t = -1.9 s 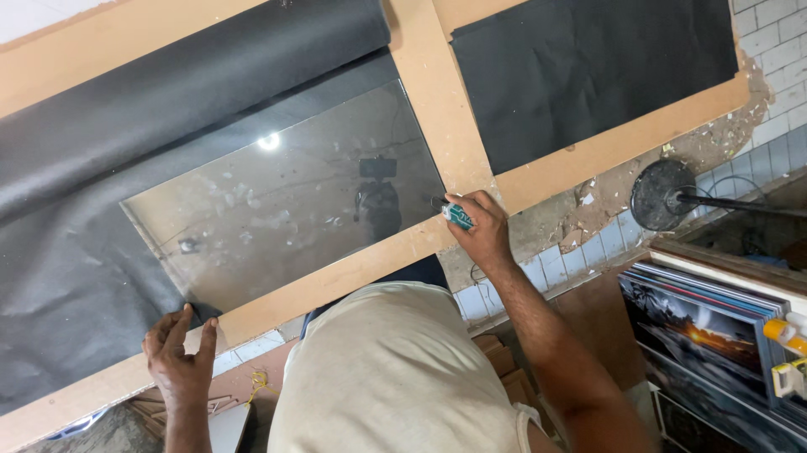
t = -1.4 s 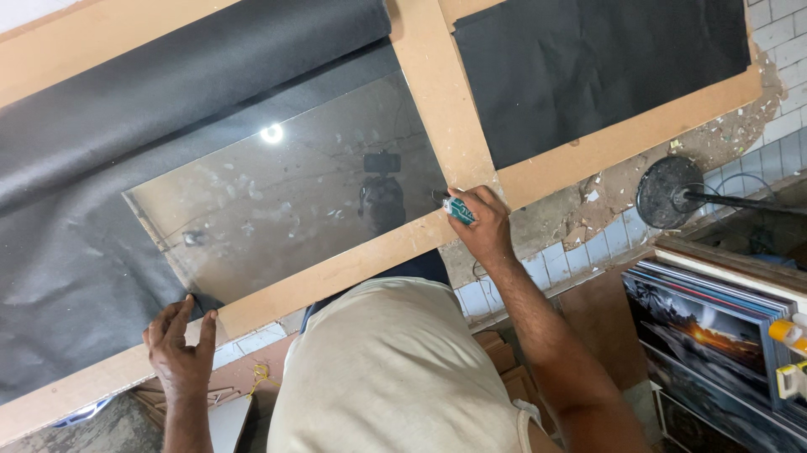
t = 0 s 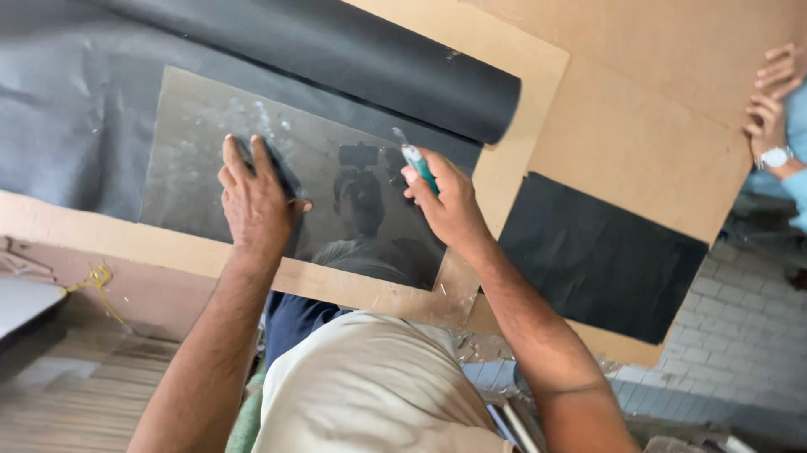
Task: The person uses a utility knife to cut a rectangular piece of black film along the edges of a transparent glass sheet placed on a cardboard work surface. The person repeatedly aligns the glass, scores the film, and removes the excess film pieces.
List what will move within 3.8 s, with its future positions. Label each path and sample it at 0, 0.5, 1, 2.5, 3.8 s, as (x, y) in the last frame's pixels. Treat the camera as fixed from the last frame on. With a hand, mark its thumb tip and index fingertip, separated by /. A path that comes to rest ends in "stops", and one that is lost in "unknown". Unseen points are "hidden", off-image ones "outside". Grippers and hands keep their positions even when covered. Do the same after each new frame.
teal and red utility knife: (420, 169) outside (183, 74) (502, 187) hidden
roll of black film: (315, 48) outside outside stops
left hand: (308, 207)/(250, 137) (273, 198)/(234, 141) (264, 192)/(232, 145) (304, 211)/(244, 140) (243, 186)/(275, 148)
right hand: (410, 175)/(411, 153) outside (180, 87)/(149, 58) (498, 189)/(475, 169) (151, 209)/(173, 186)

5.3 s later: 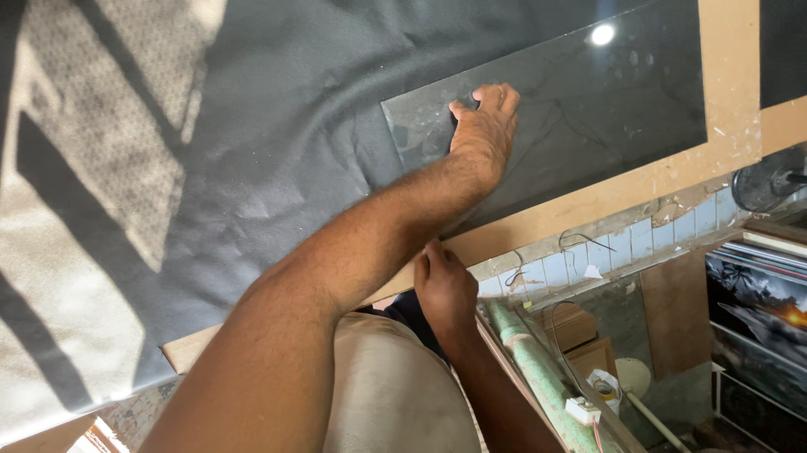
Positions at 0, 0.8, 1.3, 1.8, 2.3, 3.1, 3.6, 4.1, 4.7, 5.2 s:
transparent glass sheet: (555, 123) (555, 123) (560, 117) (526, 121) (484, 133) (462, 134) (462, 134) (486, 120) (511, 83) (503, 116)
teal and red utility knife: hidden (612, 239) outside stops
rectangular piece of black film: hidden (535, 123) (535, 123) (521, 121) (708, 122) outside outside outside stops
left hand: (456, 167)/(497, 110) (450, 205)/(433, 162) (429, 220)/(412, 201) (427, 219)/(407, 200) (464, 191)/(433, 187) (793, 48)/(764, 8) (763, 37)/(736, 12) (559, 134)/(533, 133) (454, 202)/(401, 203) (369, 228)/(339, 206)
right hand: (421, 257)/(429, 236) (607, 244)/(643, 219) (715, 84)/(760, 52) (694, 75)/(679, 102) outside outside outside outside (656, 101)/(663, 95) (653, 141)/(652, 119)

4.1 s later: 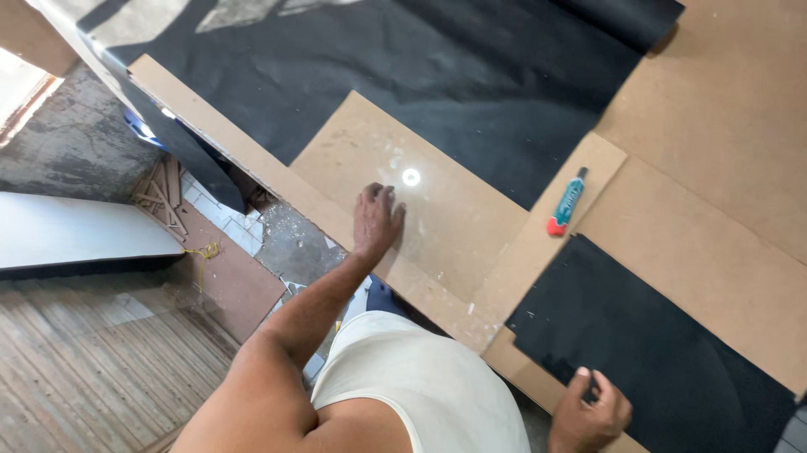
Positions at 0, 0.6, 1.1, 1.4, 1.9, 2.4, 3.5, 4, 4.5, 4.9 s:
transparent glass sheet: (410, 201) (439, 200) (416, 205) (313, 127) (283, 117) (283, 121) (291, 120) (299, 128) stops
left hand: (404, 204)/(394, 186) (325, 165)/(307, 137) (281, 124)/(286, 100) (199, 59)/(206, 37) (180, 64)/(178, 32) (164, 89)/(163, 67) (165, 79)/(169, 61) (159, 74)/(164, 54) (161, 72)/(166, 55) (161, 75)/(168, 61)
right hand: (584, 371)/(593, 381) (478, 279)/(489, 289) (450, 290)/(466, 284) (346, 207)/(363, 194) (300, 166)/(317, 154) (294, 177)/(304, 174) (297, 182)/(305, 176) (296, 184)/(301, 180) (297, 187)/(302, 183) (296, 181)/(302, 174)

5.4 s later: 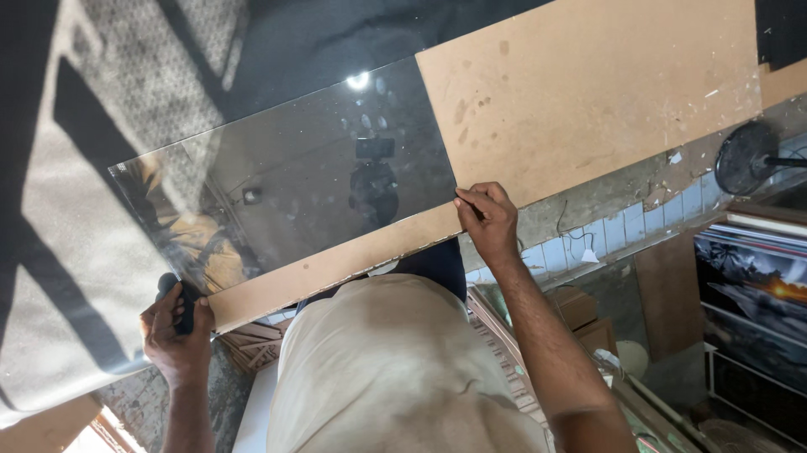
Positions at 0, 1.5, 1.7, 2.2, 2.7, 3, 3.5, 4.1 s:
transparent glass sheet: (296, 176) (289, 168) (295, 180) (293, 180) (292, 179) (296, 176) (313, 172) (310, 175)
left hand: (203, 305)/(181, 292) (209, 285)/(183, 276) (208, 299)/(181, 290) (209, 299)/(179, 292) (210, 299)/(181, 291) (209, 295)/(179, 287) (200, 300)/(168, 288) (203, 302)/(175, 289)

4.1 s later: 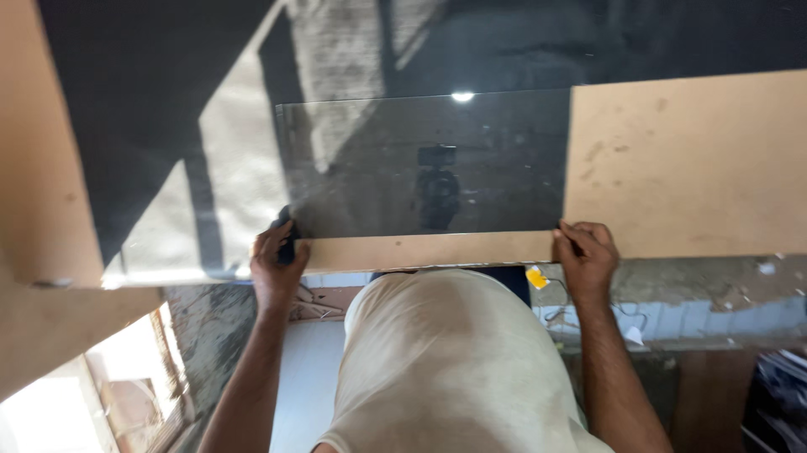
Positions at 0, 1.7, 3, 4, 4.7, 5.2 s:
transparent glass sheet: (429, 166) (397, 170) stops
teal and red utility knife: hidden outside (530, 120) (288, 105) (328, 104) (464, 97)
left hand: (307, 244)/(289, 225) (427, 320)/(394, 328) (394, 151)/(326, 131) (378, 165)/(334, 138) (377, 166)/(330, 134) (400, 162)/(334, 135)
right hand: (557, 233)/(562, 223) outside (524, 120)/(507, 85) (299, 108)/(277, 99) (335, 106)/(312, 101) (469, 100)/(442, 93)

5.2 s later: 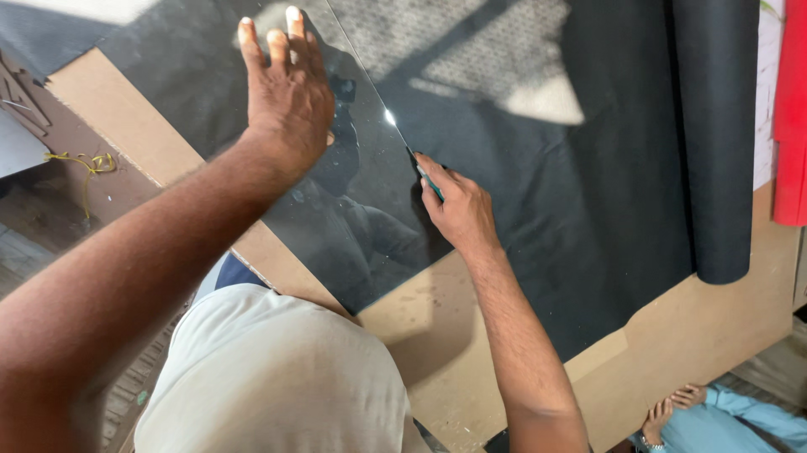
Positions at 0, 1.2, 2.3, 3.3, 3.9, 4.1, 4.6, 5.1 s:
teal and red utility knife: (430, 184) (450, 322) (242, 330) outside hidden hidden hidden (146, 193)
left hand: (323, 140)/(303, 38) (334, 134)/(319, 24) (315, 69)/(356, 48) (276, 87)/(338, 71) (276, 85)/(343, 79) (287, 89)/(351, 78) (284, 90)/(352, 77) (282, 99)/(332, 69)
right hand: (426, 182)/(420, 152) (442, 313)/(462, 298) (234, 323)/(264, 310) outside outside outside/(248, 5) (68, 87)/(130, 85) (123, 180)/(183, 189)

